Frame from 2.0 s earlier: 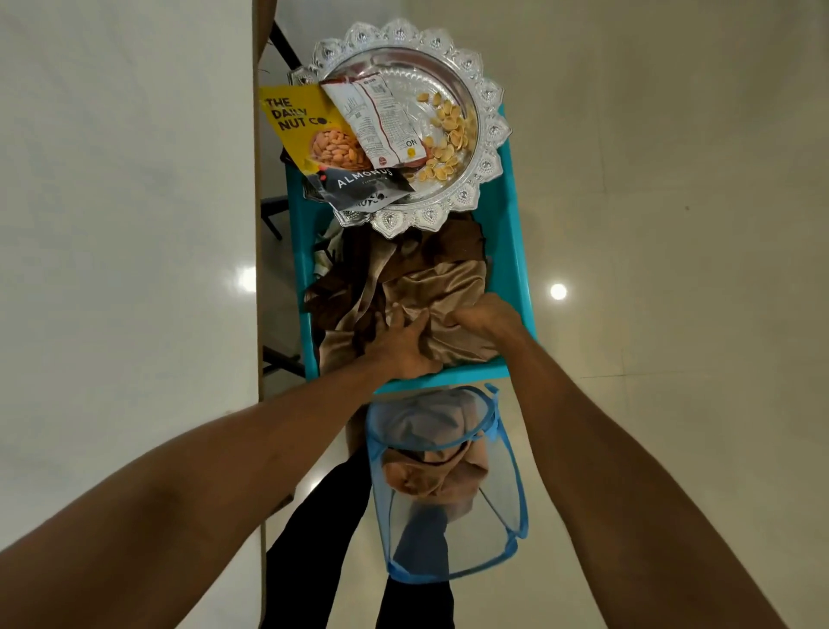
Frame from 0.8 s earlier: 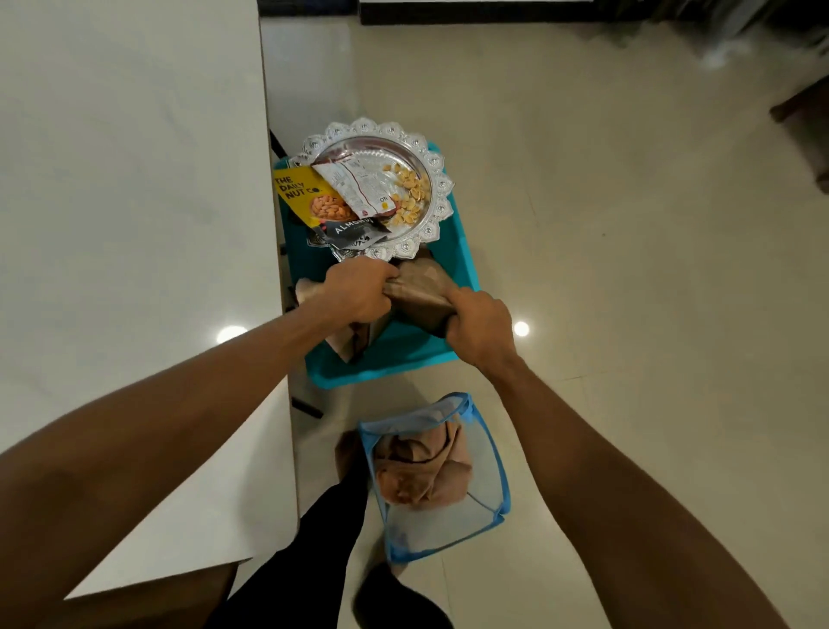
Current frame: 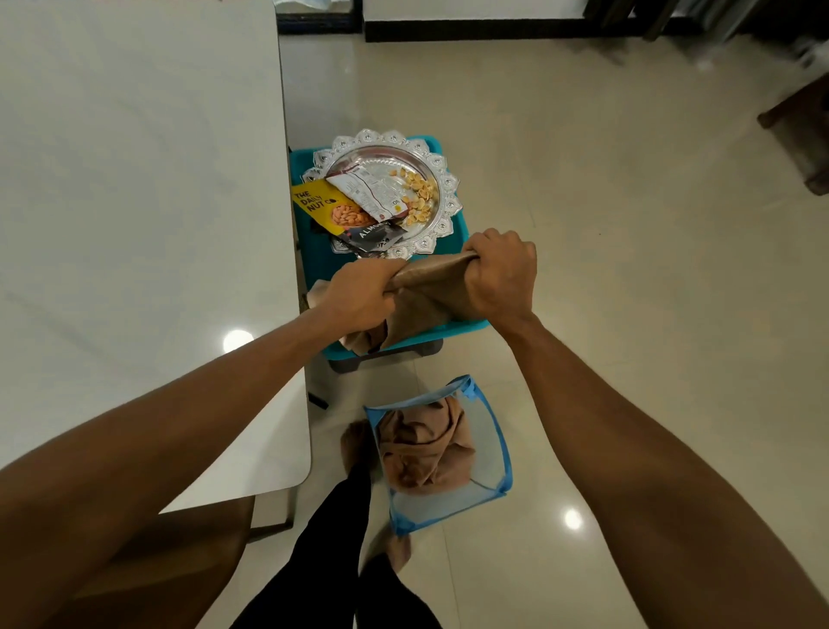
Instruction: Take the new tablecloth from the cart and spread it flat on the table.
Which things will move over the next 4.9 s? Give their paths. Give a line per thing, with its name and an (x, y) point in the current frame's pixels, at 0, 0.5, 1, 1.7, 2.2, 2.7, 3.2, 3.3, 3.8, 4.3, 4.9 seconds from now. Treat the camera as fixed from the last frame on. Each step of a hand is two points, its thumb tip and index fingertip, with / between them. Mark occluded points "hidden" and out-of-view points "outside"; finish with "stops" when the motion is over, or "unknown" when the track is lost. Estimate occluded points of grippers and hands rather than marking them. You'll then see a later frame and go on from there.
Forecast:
brown and white leaf-patterned tablecloth: (412, 298) (432, 333) (295, 250) outside outside outside outside outside outside outside outside
left hand: (395, 289)/(405, 285) (412, 311)/(428, 300) (205, 163)/(256, 134) outside outside outside outside outside outside outside outside
right hand: (477, 254)/(467, 255) (512, 277)/(497, 279) (407, 106)/(400, 122) outside/(20, 358) outside outside outside outside outside outside outside

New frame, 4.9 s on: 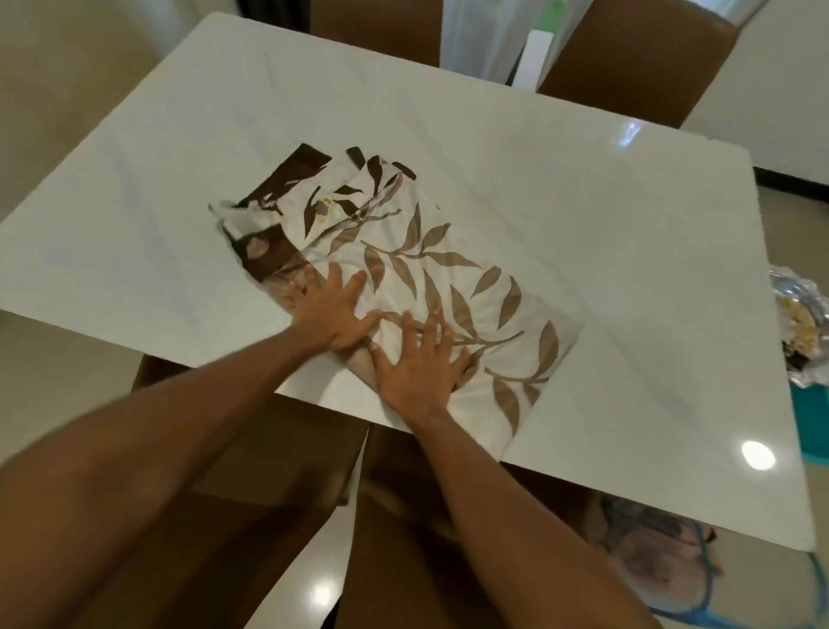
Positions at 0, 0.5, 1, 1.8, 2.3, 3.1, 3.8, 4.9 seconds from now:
brown and white leaf-patterned tablecloth: (402, 292) (441, 283) (486, 265) (523, 270) (515, 264) (402, 266) (465, 279) (439, 276)
left hand: (383, 311)/(363, 272) (444, 278)/(442, 255) (514, 275)/(500, 251) (571, 351)/(562, 362) (505, 319)/(515, 324) (314, 297)/(305, 280) (485, 368)/(478, 322) (232, 208)/(236, 202)
right hand: (377, 341)/(411, 312) (455, 333)/(473, 308) (505, 314)/(517, 294) (596, 371)/(589, 352) (566, 343)/(562, 328) (430, 313)/(441, 299) (510, 341)/(517, 321) (452, 337)/(462, 311)

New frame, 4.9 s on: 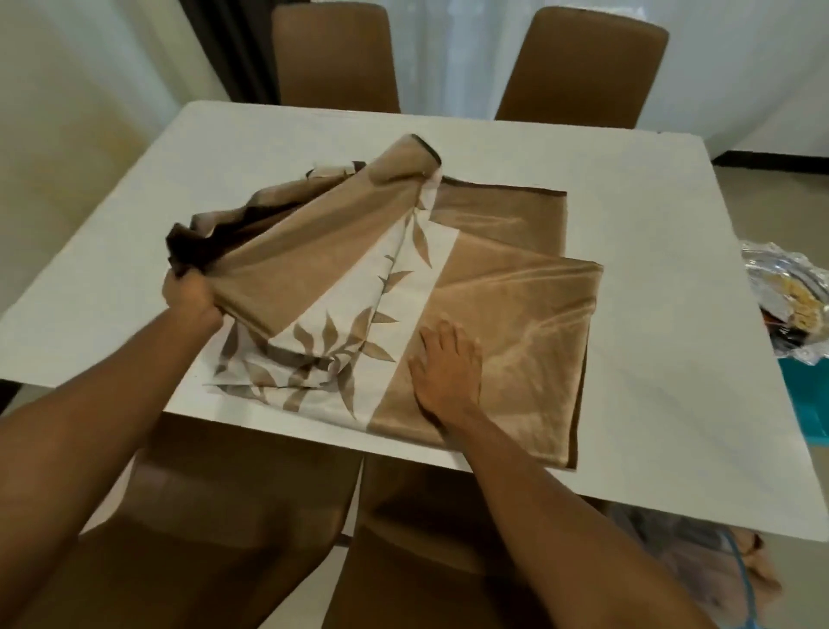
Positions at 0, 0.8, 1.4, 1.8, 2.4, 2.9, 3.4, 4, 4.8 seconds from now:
brown and white leaf-patterned tablecloth: (399, 298) (349, 303) (344, 297) (367, 307) (401, 326) (429, 313) (394, 310) (406, 305) (383, 293)
left hand: (199, 261)/(203, 256) (227, 314)/(203, 305) (333, 338)/(325, 311) (394, 342)/(383, 310) (497, 358)/(462, 327) (466, 318)/(460, 283) (439, 291)/(403, 274) (434, 228)/(435, 239) (379, 228)/(363, 208)
right hand: (418, 355)/(428, 330) (359, 338)/(370, 310) (395, 356)/(414, 330) (420, 396)/(439, 365) (528, 331)/(529, 318) (525, 330)/(557, 313) (468, 259)/(477, 230) (453, 262)/(466, 238) (414, 237)/(436, 213)

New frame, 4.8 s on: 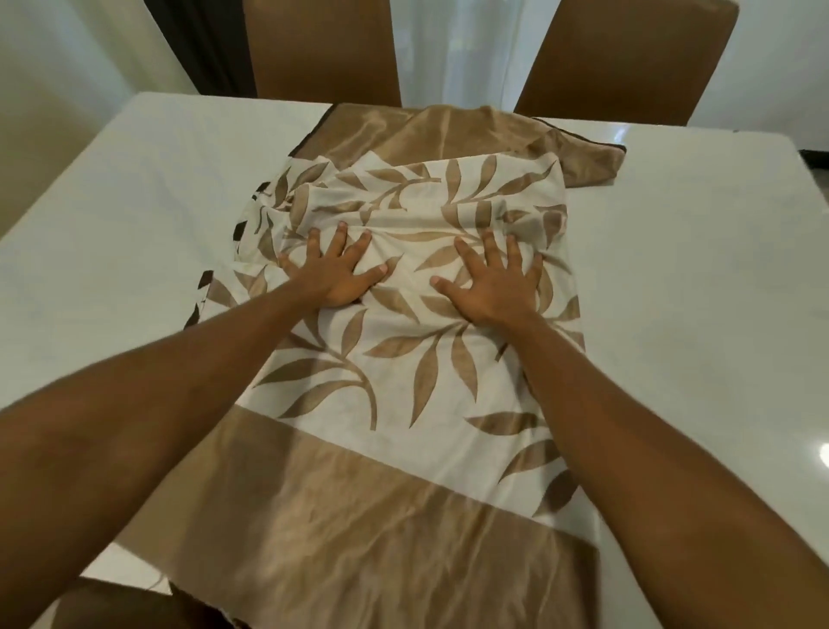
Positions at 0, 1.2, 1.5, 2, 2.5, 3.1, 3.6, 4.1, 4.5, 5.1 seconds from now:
brown and white leaf-patterned tablecloth: (395, 350) (348, 374) (350, 393) (351, 419) (389, 421) (368, 338) (363, 321) (355, 329) (362, 329) (340, 381)
left hand: (388, 265)/(362, 233) (267, 476)/(229, 398) (269, 507)/(253, 430) (230, 529)/(215, 506) (335, 380)/(321, 349) (374, 215)/(349, 188) (377, 179)/(355, 149) (282, 305)/(268, 274) (240, 322)/(229, 293) (151, 576)/(150, 550)
right hand: (437, 277)/(462, 241) (392, 443)/(432, 394) (393, 518)/(438, 461) (417, 469)/(451, 419) (450, 402)/(470, 386) (422, 214)/(451, 189) (399, 237)/(410, 217) (366, 238)/(387, 213) (284, 334)/(305, 297) (248, 501)/(229, 440)

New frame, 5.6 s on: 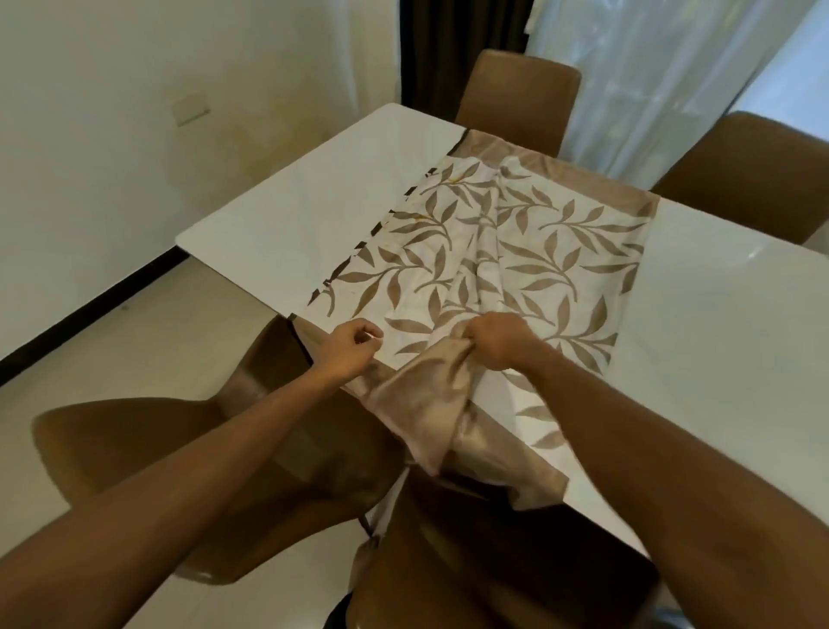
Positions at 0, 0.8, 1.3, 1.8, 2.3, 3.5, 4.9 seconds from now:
brown and white leaf-patterned tablecloth: (482, 296) (478, 303) (502, 307) (575, 363) (615, 352) (624, 314) (655, 323)
left hand: (380, 341)/(383, 339) (451, 398)/(429, 333) (545, 446)/(540, 364) (571, 471)/(544, 373) (646, 476)/(614, 401) (645, 265)/(618, 259) (746, 264)/(713, 244)
right hand: (475, 348)/(471, 345) (534, 425)/(547, 420) (577, 473)/(577, 462) (785, 569)/(813, 578) (782, 490)/(762, 458) (809, 331)/(795, 312) (827, 297)/(825, 297)

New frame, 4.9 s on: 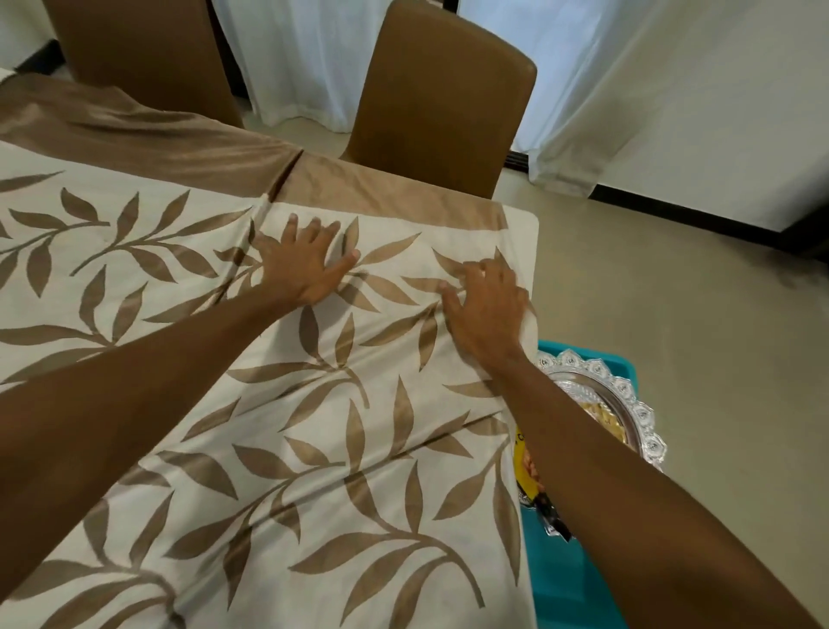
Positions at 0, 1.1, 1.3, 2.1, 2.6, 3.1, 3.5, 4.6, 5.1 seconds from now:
brown and white leaf-patterned tablecloth: (233, 376) (249, 360) (247, 357) (261, 350) (266, 352) (261, 350) (249, 373) (146, 619) outside
right hand: (445, 280)/(460, 271) (408, 226)/(426, 209) (437, 236)/(457, 221) (386, 202)/(399, 180) (450, 209)/(469, 191) (469, 208)/(489, 199) (501, 289)/(526, 269) outside outside

